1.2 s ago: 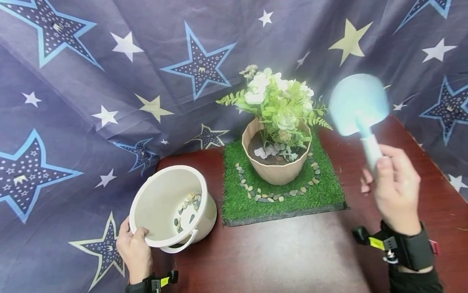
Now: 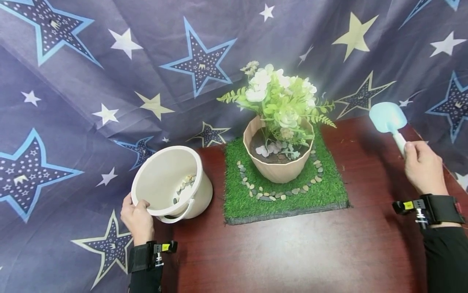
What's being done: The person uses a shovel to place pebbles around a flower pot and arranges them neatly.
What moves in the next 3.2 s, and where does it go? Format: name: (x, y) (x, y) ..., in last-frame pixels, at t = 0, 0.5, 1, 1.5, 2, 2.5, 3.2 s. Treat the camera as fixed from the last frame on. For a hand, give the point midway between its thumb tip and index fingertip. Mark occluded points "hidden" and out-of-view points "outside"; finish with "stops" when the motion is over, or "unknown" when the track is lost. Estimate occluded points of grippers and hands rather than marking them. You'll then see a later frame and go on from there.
light blue shovel with white handle: (393, 129) (378, 146) (371, 151) stops
right hand: (397, 146) (380, 157) (374, 161) stops

